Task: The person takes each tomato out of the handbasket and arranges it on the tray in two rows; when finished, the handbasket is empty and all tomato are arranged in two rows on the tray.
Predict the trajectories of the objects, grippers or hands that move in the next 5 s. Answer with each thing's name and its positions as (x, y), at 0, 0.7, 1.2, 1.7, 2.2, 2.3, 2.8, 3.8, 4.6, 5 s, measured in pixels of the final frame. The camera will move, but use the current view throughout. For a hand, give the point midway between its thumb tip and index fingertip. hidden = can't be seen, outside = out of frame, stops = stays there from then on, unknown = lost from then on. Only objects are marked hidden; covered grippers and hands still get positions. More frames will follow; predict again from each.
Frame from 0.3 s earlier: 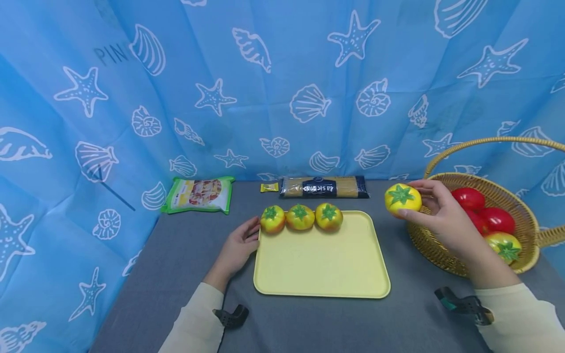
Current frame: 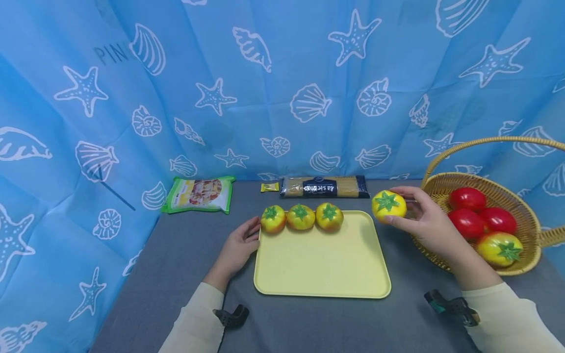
yellow-red tomato: (389, 206) (367, 218) (360, 219) stops
right hand: (395, 204) (372, 214) (365, 216) (364, 216) (370, 214) (372, 214) (388, 212) (460, 201) (501, 204) (489, 213)

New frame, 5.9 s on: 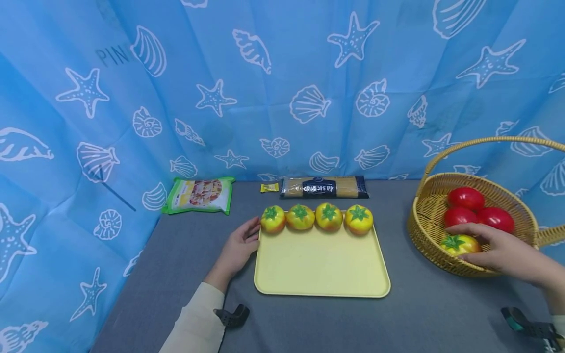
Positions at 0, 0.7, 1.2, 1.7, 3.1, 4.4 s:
yellow-red tomato: (460, 246) (455, 234) (449, 222) (414, 227) (317, 255) (277, 244)
right hand: (457, 246) (456, 231) (452, 219) (419, 226) (321, 255) (282, 244)

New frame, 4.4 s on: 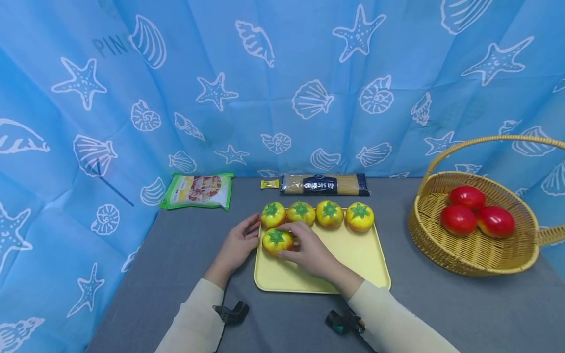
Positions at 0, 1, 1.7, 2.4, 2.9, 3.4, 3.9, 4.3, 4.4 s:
right hand: (282, 241) (283, 240) (304, 231) (344, 219) (376, 205) (416, 192) (461, 180) (485, 178) (487, 178)

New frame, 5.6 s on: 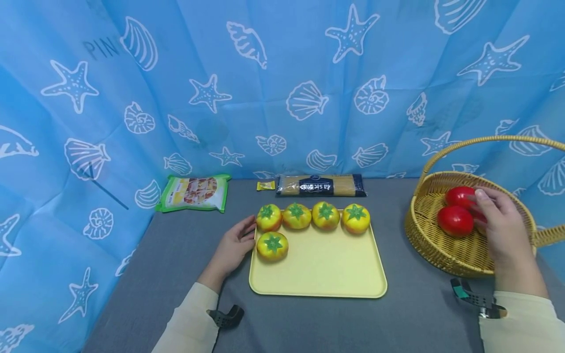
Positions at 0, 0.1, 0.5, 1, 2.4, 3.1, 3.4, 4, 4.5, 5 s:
yellow-red tomato: (456, 221) (456, 221) (452, 220) (449, 221) (463, 194) (442, 194) (423, 200) (380, 212) (352, 225) (329, 236)
right hand: (481, 192) (476, 193) (461, 201) (450, 215) (470, 189) (446, 193) (426, 197) (385, 210) (357, 222) (335, 236)

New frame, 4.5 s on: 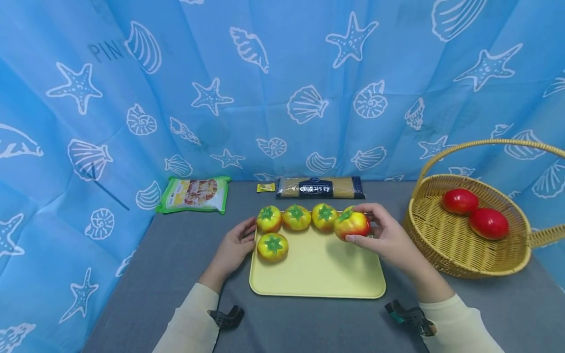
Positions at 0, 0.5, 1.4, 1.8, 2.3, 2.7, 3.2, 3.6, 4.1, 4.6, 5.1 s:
yellow-red tomato: (351, 226) (328, 237) (306, 243) stops
right hand: (356, 224) (335, 237) (310, 243) (308, 243) (311, 239) (329, 217) (363, 200) (393, 193) (444, 184) (479, 179) (498, 178)

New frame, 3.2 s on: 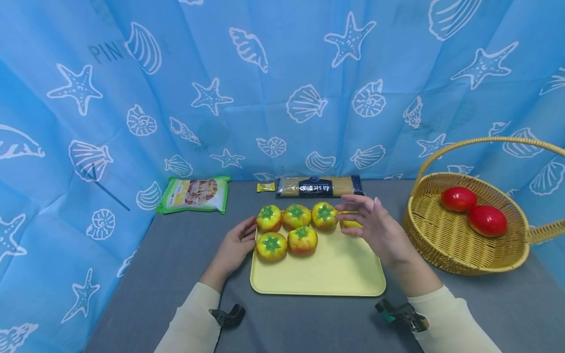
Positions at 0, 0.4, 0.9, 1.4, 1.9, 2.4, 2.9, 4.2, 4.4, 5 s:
yellow-red tomato: (487, 221) (487, 221) (487, 221) (487, 221) (487, 221) (487, 221) (487, 221) (461, 217) (463, 214) (467, 207)
right hand: (362, 198) (391, 190) (442, 181) (477, 177) (495, 175) (505, 182) (499, 189) (459, 214) (463, 210) (469, 200)

